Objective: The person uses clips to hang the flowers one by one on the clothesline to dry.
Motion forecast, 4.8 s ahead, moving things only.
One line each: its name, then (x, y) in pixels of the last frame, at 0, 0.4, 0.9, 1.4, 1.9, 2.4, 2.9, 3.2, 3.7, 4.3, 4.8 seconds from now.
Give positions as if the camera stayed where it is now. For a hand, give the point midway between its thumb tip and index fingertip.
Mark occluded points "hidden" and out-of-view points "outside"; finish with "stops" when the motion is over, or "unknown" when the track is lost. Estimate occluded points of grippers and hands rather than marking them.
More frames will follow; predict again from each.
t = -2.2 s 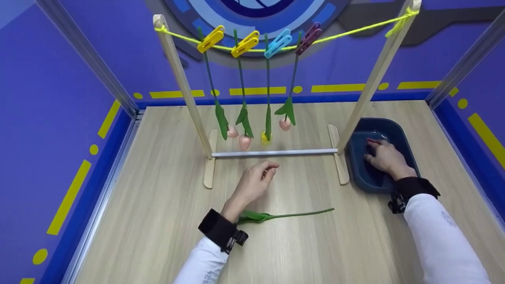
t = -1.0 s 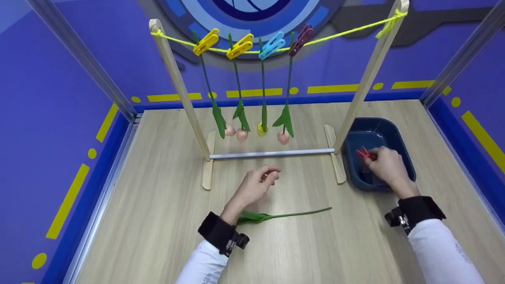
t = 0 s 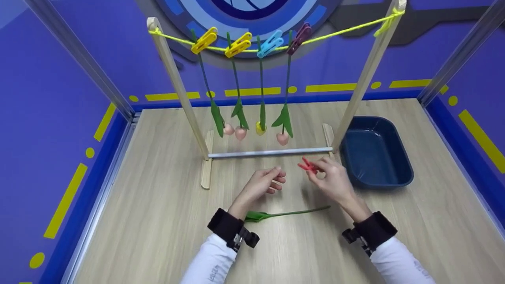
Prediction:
red clothespin: (308, 166) (297, 174) (294, 179) (289, 176) (283, 176) (280, 177) (282, 182) (284, 180) (283, 173) stops
right hand: (311, 170) (299, 179) (295, 182) (296, 180) (292, 177) (286, 180) (285, 186) (290, 183) (293, 176) (291, 180) (295, 177)

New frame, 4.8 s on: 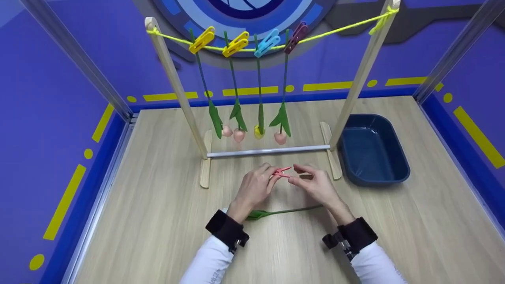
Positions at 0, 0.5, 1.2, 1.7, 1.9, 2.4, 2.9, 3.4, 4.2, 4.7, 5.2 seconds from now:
red clothespin: (281, 172) (283, 174) (282, 175) (283, 176) (282, 175) (286, 173) (290, 170) (299, 167) (305, 165) (316, 157) (320, 162)
pale blue artificial tulip: (273, 212) (273, 212) (273, 212) (273, 212) (273, 212) (273, 212) (273, 212) (273, 213) (270, 204) (263, 193) (270, 167)
left hand: (283, 176) (284, 177) (284, 180) (285, 180) (285, 179) (273, 183) (271, 203) (272, 214) (270, 207) (267, 197) (269, 177)
right hand: (293, 175) (290, 176) (289, 181) (289, 181) (289, 181) (294, 178) (300, 175) (307, 173) (313, 170) (325, 163) (328, 168)

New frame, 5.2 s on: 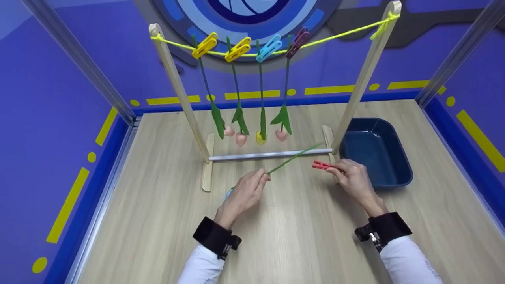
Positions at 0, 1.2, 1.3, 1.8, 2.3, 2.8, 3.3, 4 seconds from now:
red clothespin: (322, 166) (313, 174) (314, 173) (318, 161) (341, 108) (343, 61) (340, 31) (331, 38)
pale blue artificial tulip: (272, 171) (294, 112) (295, 111) (301, 108) stops
left hand: (271, 181) (299, 122) (300, 121) (308, 118) stops
right hand: (330, 172) (321, 179) (321, 179) (328, 165) (353, 113) (357, 64) (353, 33) (345, 38)

